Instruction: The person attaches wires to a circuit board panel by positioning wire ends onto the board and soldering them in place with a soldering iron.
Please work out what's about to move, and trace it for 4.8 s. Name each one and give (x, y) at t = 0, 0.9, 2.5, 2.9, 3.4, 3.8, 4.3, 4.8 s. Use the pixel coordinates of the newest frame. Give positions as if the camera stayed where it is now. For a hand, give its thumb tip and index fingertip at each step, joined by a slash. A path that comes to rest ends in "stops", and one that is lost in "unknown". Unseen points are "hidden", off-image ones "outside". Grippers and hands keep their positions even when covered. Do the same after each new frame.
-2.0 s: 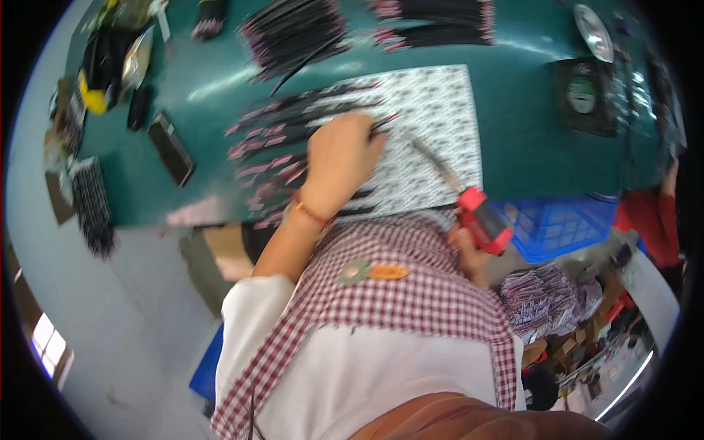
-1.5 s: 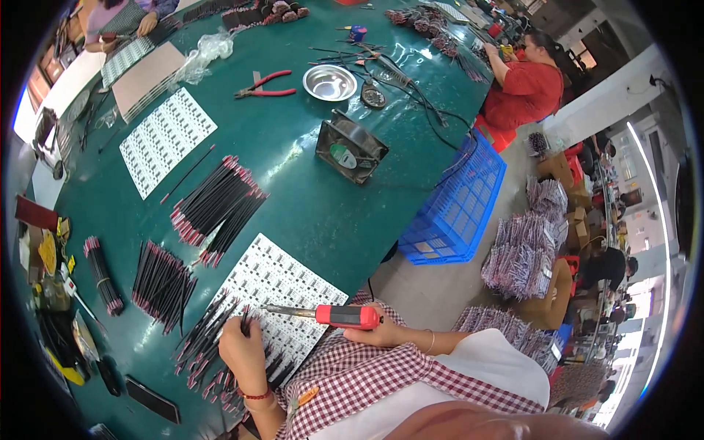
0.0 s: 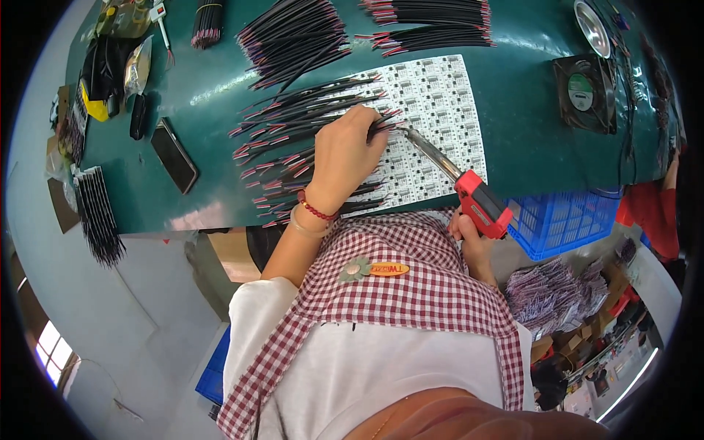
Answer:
red and black soldering gun: (472, 189) (471, 193) (489, 204) (475, 204) (469, 203) (479, 205) (471, 206) (479, 206)
small bunch of black red-tipped wires: (376, 125) (378, 125) (369, 137) (375, 145) (375, 143) stops
left hand: (384, 133)/(375, 125) (383, 132)/(376, 123) (378, 128)/(372, 123) (384, 146)/(375, 141) stops
right hand: (457, 216)/(457, 216) (457, 220)/(459, 205) (469, 228)/(469, 213) (458, 230)/(459, 221) (453, 231)/(454, 222) (460, 233)/(459, 223) (454, 234)/(454, 225) (461, 234)/(459, 231)

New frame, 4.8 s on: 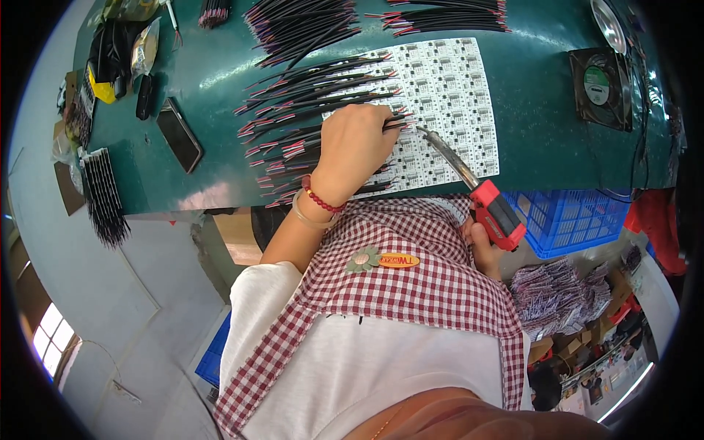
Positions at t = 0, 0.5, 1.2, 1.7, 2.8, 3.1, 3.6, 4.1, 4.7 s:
red and black soldering gun: (488, 198) (477, 203) (468, 196) (484, 187) (496, 192) (497, 193) (508, 194) (492, 201) (485, 200)
small bunch of black red-tipped wires: (388, 122) (388, 126) (367, 128) hidden (433, 352) (416, 348) (371, 161) (386, 146) (392, 141)
left hand: (394, 128)/(383, 124) (396, 131)/(385, 126) (366, 136)/(363, 130) (278, 357)/(300, 366) outside/(356, 435) outside (379, 159)/(381, 155) (399, 148)/(388, 146) (405, 144)/(389, 145)
right hand: (469, 226)/(467, 223) (461, 228)/(462, 220) (456, 222)/(462, 211) (470, 215)/(475, 200) (479, 220)/(483, 205) (480, 221)/(485, 205) (492, 218)/(489, 199) (482, 227)/(474, 224) (473, 229)/(471, 223)

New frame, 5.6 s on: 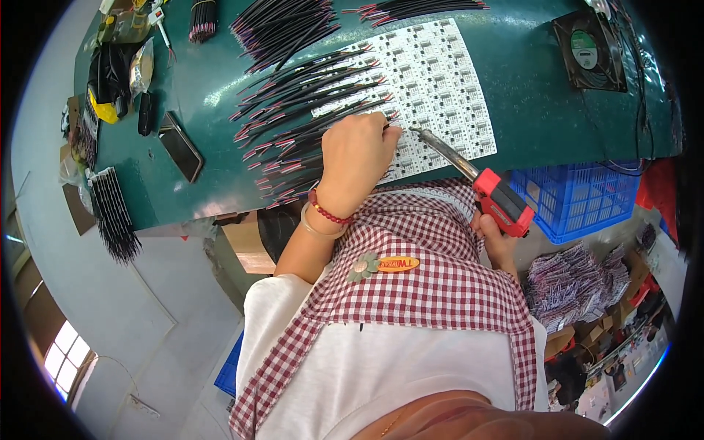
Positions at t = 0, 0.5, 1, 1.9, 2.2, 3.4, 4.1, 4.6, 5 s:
red and black soldering gun: (489, 187) (484, 191) (485, 190) (484, 192) (483, 195) (489, 201) (487, 204) (496, 205) (488, 208)
small bunch of black red-tipped wires: (386, 126) (388, 126) (388, 127) (386, 129) (387, 129) (392, 147) stops
left hand: (395, 129)/(377, 135) (398, 129)/(379, 137) (398, 130)/(380, 137) (392, 134)/(384, 131) (394, 133)/(387, 130) (400, 148)/(389, 150) stops
right hand: (477, 218)/(478, 205) (477, 217)/(473, 216) (473, 220)/(475, 209) (472, 224)/(473, 210) (475, 219)/(473, 221) (476, 228)/(476, 220) (475, 229)/(475, 224) (479, 233)/(478, 229) (473, 235)/(476, 226)

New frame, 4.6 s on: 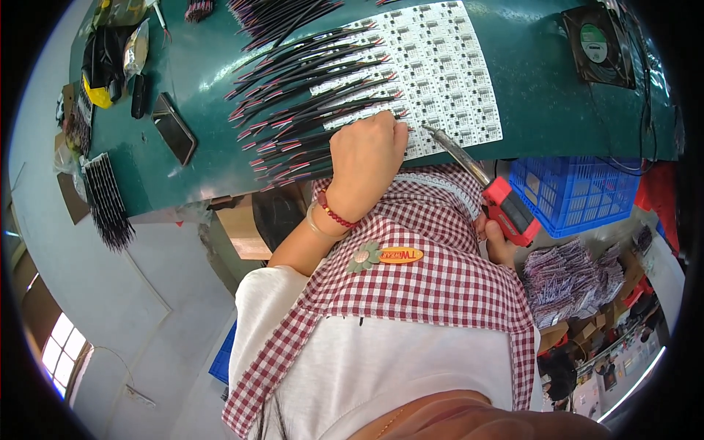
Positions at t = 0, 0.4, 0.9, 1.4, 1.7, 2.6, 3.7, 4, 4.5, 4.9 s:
red and black soldering gun: (499, 195) (491, 198) (498, 200) (489, 202) (496, 205) (523, 195) (538, 192) (507, 191) (490, 198) (500, 201)
single black red-tipped wire: hidden hidden hidden hidden hidden hidden outside (392, 146) stops
left hand: (401, 125)/(387, 137) (402, 127)/(387, 135) (402, 126)/(387, 135) (406, 128)/(388, 136) (406, 128)/(388, 136) outside (468, 29)/(454, 23) (401, 148)/(394, 150) stops
right hand: (481, 223)/(480, 219) (475, 225)/(478, 216) (478, 227)/(477, 223) (472, 229)/(474, 220) (477, 230)/(479, 223) (506, 220)/(503, 194) (524, 221)/(516, 187) (503, 221)/(490, 197) (477, 226)/(476, 214) (485, 230)/(482, 219)

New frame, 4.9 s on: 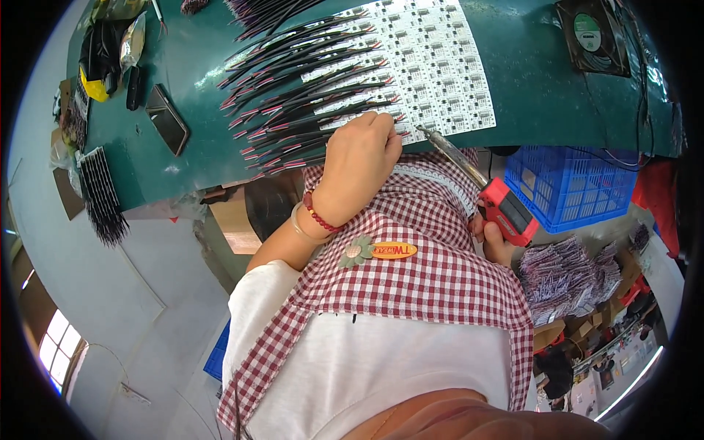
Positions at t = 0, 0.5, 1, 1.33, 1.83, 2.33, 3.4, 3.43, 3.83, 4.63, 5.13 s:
red and black soldering gun: (497, 196) (490, 198) (495, 200) (490, 202) (489, 202) (490, 205) (557, 183) (558, 185) (572, 178) (579, 177) (586, 163)
single black red-tipped wire: (387, 137) (386, 136) (387, 137) (387, 138) (388, 138) (389, 137) (320, 191) stops
left hand: (393, 136)/(386, 137) (393, 136)/(389, 134) (395, 136)/(390, 133) (395, 136)/(390, 135) (396, 137)/(389, 135) (395, 136)/(390, 135) (300, 9)/outside (298, 7)/outside outside outside outside
right hand: (481, 225)/(478, 214) (475, 226)/(473, 218) (482, 227)/(477, 218) (474, 228)/(475, 216) (474, 230)/(476, 217) (470, 233)/(476, 218) (545, 214)/(533, 184) (547, 214)/(535, 184) (558, 207)/(547, 176) (566, 208)/(554, 175) (575, 202)/(556, 163)

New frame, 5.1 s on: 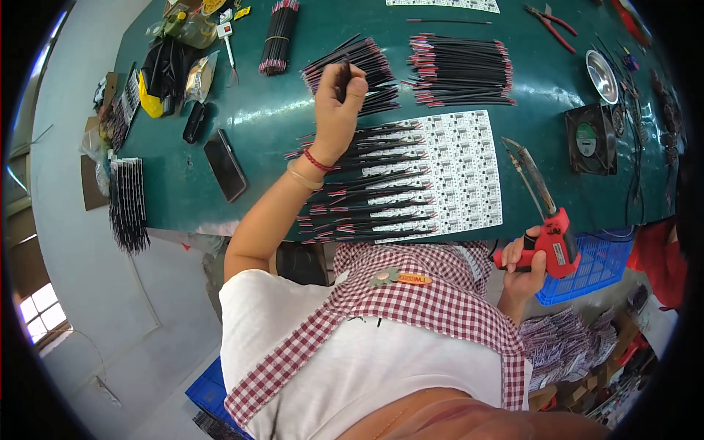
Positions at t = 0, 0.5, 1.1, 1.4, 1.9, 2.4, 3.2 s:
red and black soldering gun: (554, 225) (549, 214) (505, 172) (501, 174) (501, 176) (502, 179) (507, 186)
thick bunch of black red-tipped wires: (343, 79) (374, 81) (414, 120) (419, 121) (423, 122) stops
left hand: (365, 75)/(360, 79) (394, 80)/(388, 81) (425, 131)/(412, 125) (426, 132)/(416, 127) stops
right hand: (546, 253)/(533, 229) (544, 245)/(529, 217) (503, 198)/(495, 190) (498, 199)/(491, 200) (495, 201)/(489, 207) (497, 205)/(492, 201) (499, 212)/(494, 204)

